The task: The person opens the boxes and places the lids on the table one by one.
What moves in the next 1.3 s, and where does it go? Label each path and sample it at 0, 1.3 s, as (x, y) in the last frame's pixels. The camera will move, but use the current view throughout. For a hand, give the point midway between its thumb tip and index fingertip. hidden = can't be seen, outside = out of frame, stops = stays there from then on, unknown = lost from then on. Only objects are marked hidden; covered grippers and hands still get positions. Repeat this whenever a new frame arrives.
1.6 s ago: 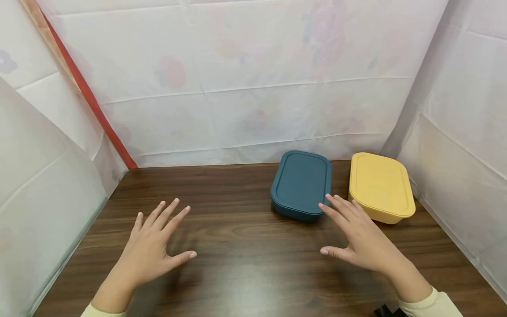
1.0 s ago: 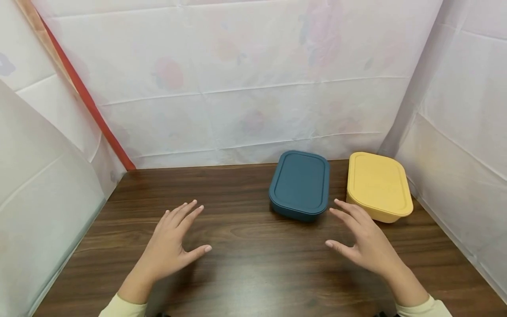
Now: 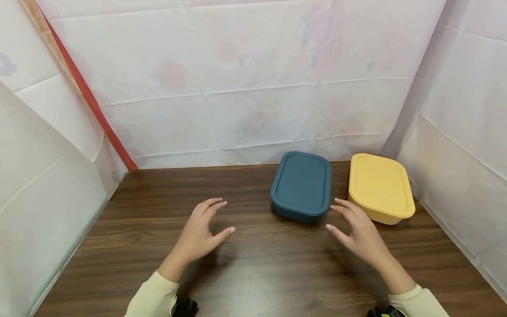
left hand: (223, 218) (255, 204)
right hand: (325, 218) (324, 208)

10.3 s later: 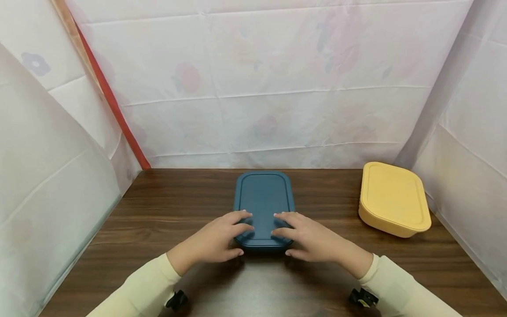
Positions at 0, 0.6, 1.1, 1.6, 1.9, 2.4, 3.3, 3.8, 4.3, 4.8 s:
dark blue plastic lid: (264, 208) (264, 207) (263, 207) (264, 205) (264, 204) (264, 204) (264, 203) (264, 202) (262, 200) (258, 196)
left hand: (241, 242) (239, 244) (239, 242) (237, 238) (238, 237) (254, 238) (261, 234) (259, 231) (255, 228) (243, 218)
right hand: (273, 246) (274, 245) (273, 243) (275, 239) (276, 237) (276, 237) (278, 235) (285, 228) (289, 224) (289, 224)

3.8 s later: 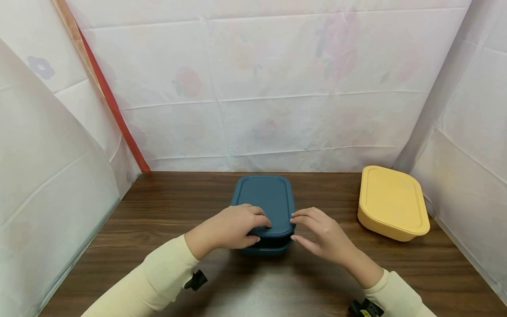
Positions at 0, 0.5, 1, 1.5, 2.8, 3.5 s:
dark blue plastic lid: (263, 205) (262, 202) (258, 199) (255, 197) (247, 194) (242, 196)
left hand: (259, 234) (255, 230) (243, 221) (237, 216) (217, 211) (207, 214)
right hand: (284, 231) (289, 226) (289, 227) (289, 227) (294, 222) (290, 221)

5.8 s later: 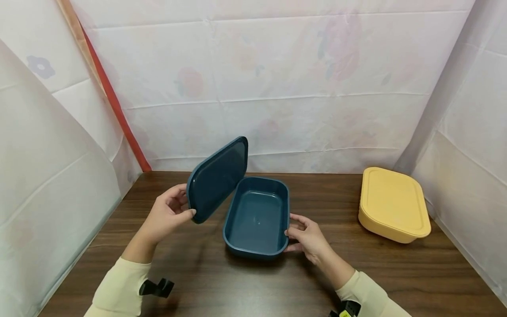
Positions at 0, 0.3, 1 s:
dark blue plastic lid: (218, 179) (210, 178) (191, 184)
left hand: (189, 201) (179, 195) (157, 191)

